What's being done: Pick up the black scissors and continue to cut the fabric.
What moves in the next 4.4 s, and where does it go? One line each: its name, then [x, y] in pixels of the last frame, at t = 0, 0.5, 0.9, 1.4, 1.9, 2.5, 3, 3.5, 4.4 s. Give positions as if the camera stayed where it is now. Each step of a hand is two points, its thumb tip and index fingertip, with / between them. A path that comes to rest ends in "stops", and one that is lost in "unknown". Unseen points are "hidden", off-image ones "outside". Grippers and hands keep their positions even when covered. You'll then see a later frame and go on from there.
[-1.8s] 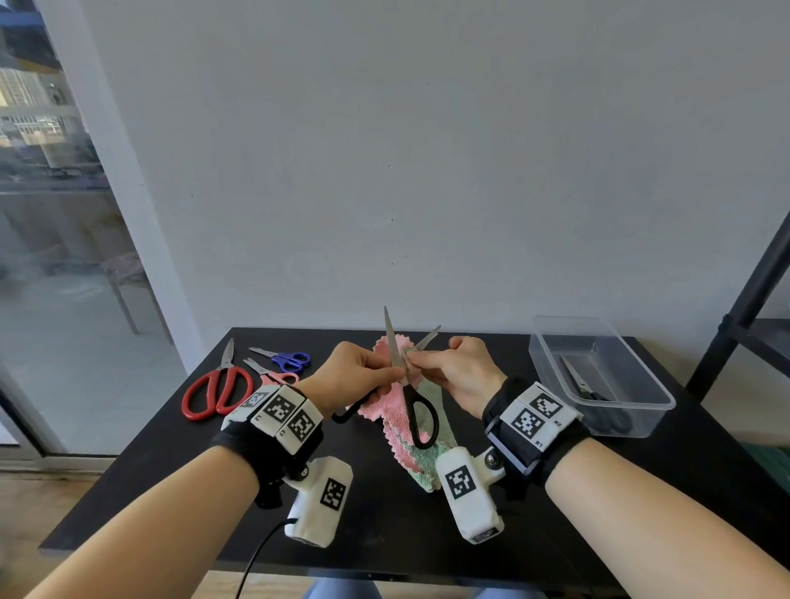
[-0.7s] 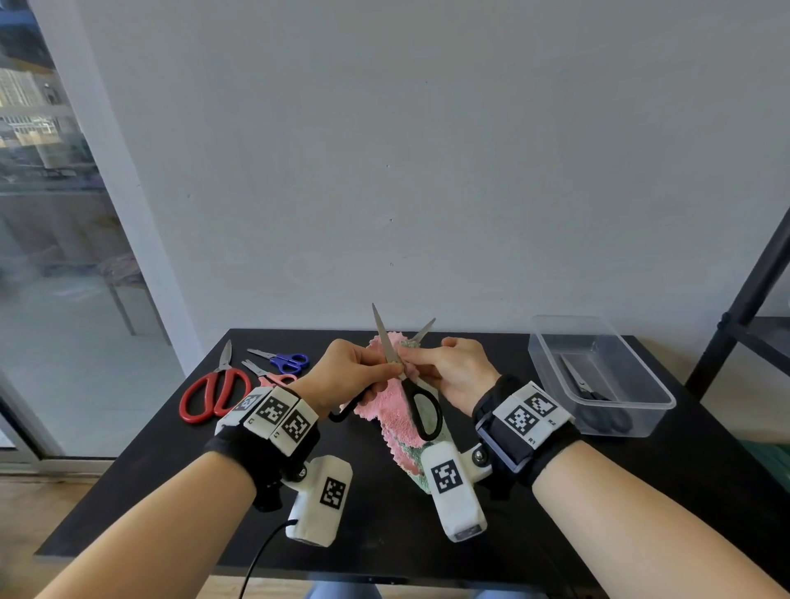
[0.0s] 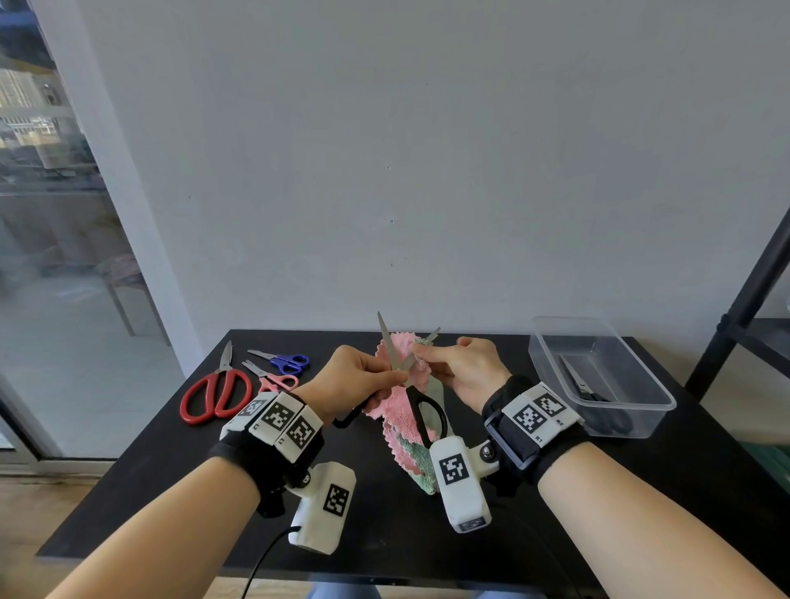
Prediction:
black-handled scissors: [404, 378] [400, 381] [401, 381] [398, 381] [387, 386] [397, 381] [399, 382] [395, 386] [388, 397]
pink and green cloth: [404, 417] [404, 418] [408, 415] [410, 411] [421, 401] [416, 432] [410, 425] [415, 416] [427, 420]
left hand: [404, 375]/[404, 390] [402, 380]/[403, 396] [403, 381]/[401, 396] [401, 378]/[399, 394] [393, 387]/[383, 410] [396, 376]/[392, 397] [401, 381]/[401, 396] [399, 387]/[398, 403] [391, 399]/[386, 418]
right hand: [410, 354]/[447, 335] [414, 353]/[453, 339] [420, 350]/[444, 339] [417, 342]/[434, 338] [428, 331]/[469, 335] [397, 377]/[426, 367] [397, 364]/[442, 355] [407, 356]/[449, 348] [438, 359]/[451, 347]

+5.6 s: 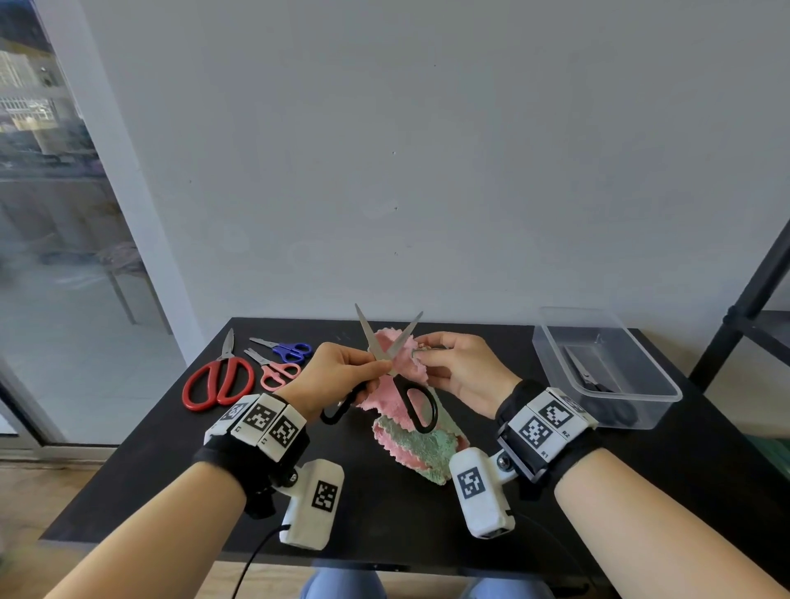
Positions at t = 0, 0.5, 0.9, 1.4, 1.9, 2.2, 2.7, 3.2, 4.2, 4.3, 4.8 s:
left hand: [390, 362]/[386, 382] [387, 360]/[388, 373] [394, 369]/[395, 375] [397, 364]/[398, 371] [393, 368]/[394, 375] [393, 370]/[393, 378] [398, 374]/[396, 389] [398, 370]/[394, 384] [390, 370]/[388, 383] [393, 369]/[391, 385] [403, 372]/[403, 385]
right hand: [415, 358]/[410, 346] [415, 357]/[404, 344] [391, 363]/[415, 347] [406, 353]/[439, 331] [390, 363]/[406, 349] [388, 369]/[406, 351] [382, 364]/[416, 347] [400, 348]/[441, 331] [415, 351]/[420, 356] [405, 350]/[404, 361] [398, 349]/[412, 356]

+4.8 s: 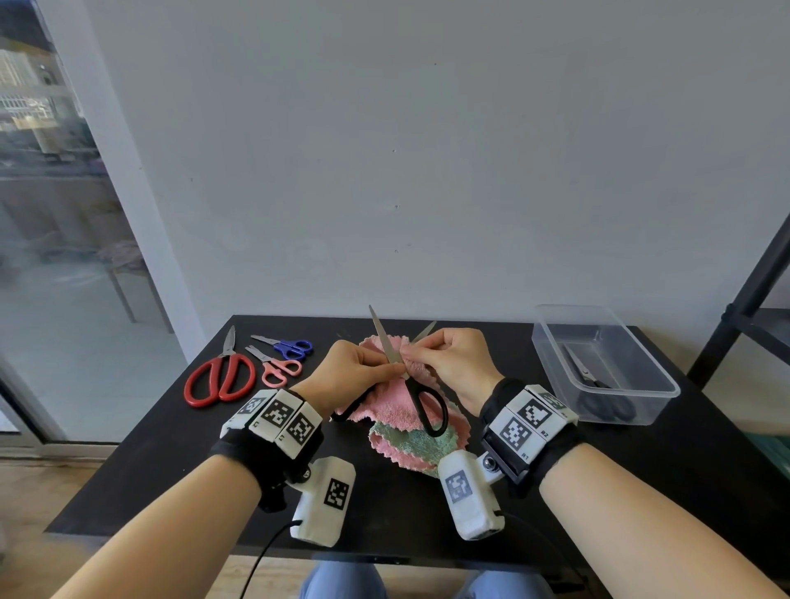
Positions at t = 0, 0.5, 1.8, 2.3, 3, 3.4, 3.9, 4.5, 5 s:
black-handled scissors: [402, 371] [400, 374] [381, 385] [363, 387] [364, 355] [354, 341] [375, 346] [398, 343] [409, 342]
pink and green cloth: [406, 413] [405, 412] [421, 405] [424, 400] [412, 414] [411, 412] [407, 410] [396, 407] [408, 411]
left hand: [403, 367]/[403, 380] [402, 371]/[398, 388] [385, 385]/[383, 402] [368, 388]/[363, 406] [369, 357]/[375, 357] [359, 341]/[365, 341] [368, 345]/[385, 344] [392, 346]/[387, 333] [375, 350]/[378, 377]
right hand: [398, 345]/[413, 352] [409, 354]/[458, 343] [420, 345]/[461, 337] [435, 344]/[454, 336] [415, 353]/[419, 339] [415, 355]/[405, 352] [401, 355]/[389, 345] [404, 337]/[400, 345] [415, 341]/[411, 346]

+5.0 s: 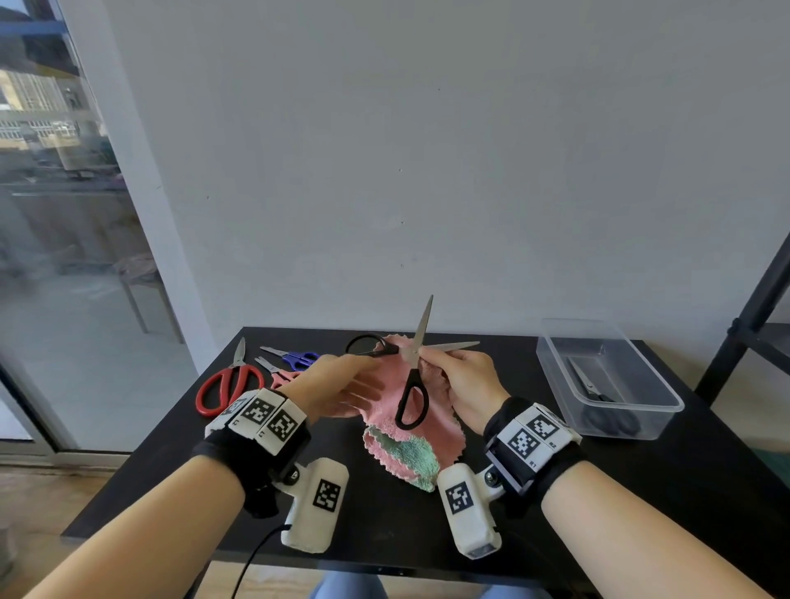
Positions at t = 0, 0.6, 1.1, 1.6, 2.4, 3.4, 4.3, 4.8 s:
black-handled scissors: [413, 354] [390, 351] [362, 362] [374, 370] [376, 364] [382, 372] [372, 365] [392, 377]
pink and green cloth: [412, 422] [410, 429] [411, 420] [410, 433] [410, 438] [415, 441] [418, 442] [415, 451]
left hand: [381, 362]/[383, 389] [393, 354]/[399, 358] [369, 363]/[371, 369] [378, 366]/[375, 378] [384, 363]/[381, 376] [389, 368]/[388, 379] [378, 363]/[376, 372] [400, 378]/[396, 386]
right hand: [420, 354]/[415, 359] [401, 365]/[394, 356] [424, 376]/[414, 366] [396, 358]/[397, 382] [391, 384]/[432, 369] [401, 388]/[440, 372] [425, 398]/[462, 380] [391, 395]/[437, 381]

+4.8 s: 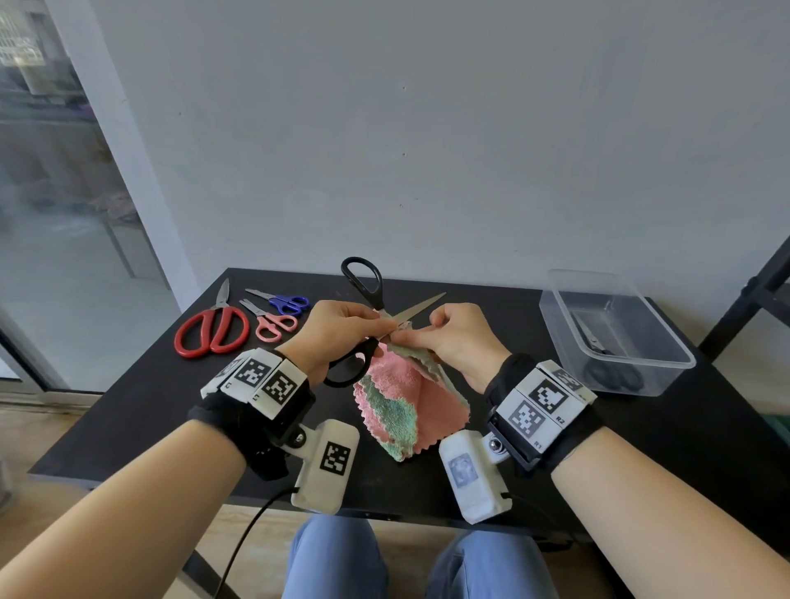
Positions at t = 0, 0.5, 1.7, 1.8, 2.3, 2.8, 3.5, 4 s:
left hand: [395, 323]/[390, 331] [393, 320]/[390, 334] [383, 315]/[382, 324] [384, 314]/[382, 324] [387, 318]/[384, 326] [388, 321]/[383, 330] [387, 318]/[384, 330] [387, 307]/[383, 314]
right hand: [385, 340]/[435, 327] [398, 344]/[448, 325] [418, 354]/[465, 334] [418, 355]/[462, 337] [414, 333]/[458, 325] [380, 339]/[434, 329] [396, 341]/[450, 328] [409, 343]/[469, 329]

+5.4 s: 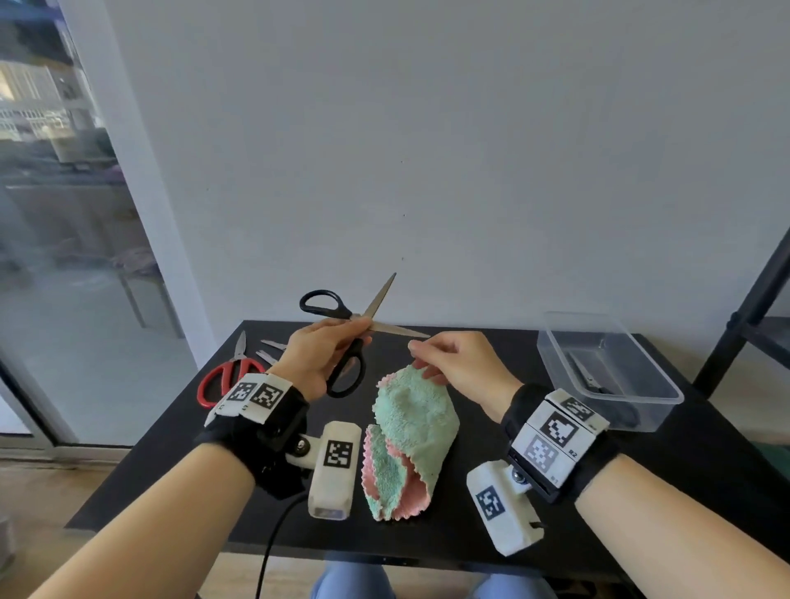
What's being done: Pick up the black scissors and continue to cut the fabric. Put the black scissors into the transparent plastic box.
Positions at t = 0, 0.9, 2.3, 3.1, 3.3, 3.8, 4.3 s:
black-handled scissors: [360, 325] [405, 327] [478, 336] [623, 364] [613, 365] [604, 382] [598, 380]
left hand: [368, 320]/[364, 321] [358, 303]/[359, 312] [453, 365]/[455, 355] [576, 365]/[574, 355] [570, 361]/[556, 340] [572, 368]/[552, 339] [566, 362]/[558, 342]
right hand: [411, 343]/[410, 357] [405, 374]/[402, 376] [479, 350]/[482, 338] [611, 367]/[622, 369] [600, 369]/[612, 366] [597, 393]/[616, 382] [603, 374]/[615, 372]

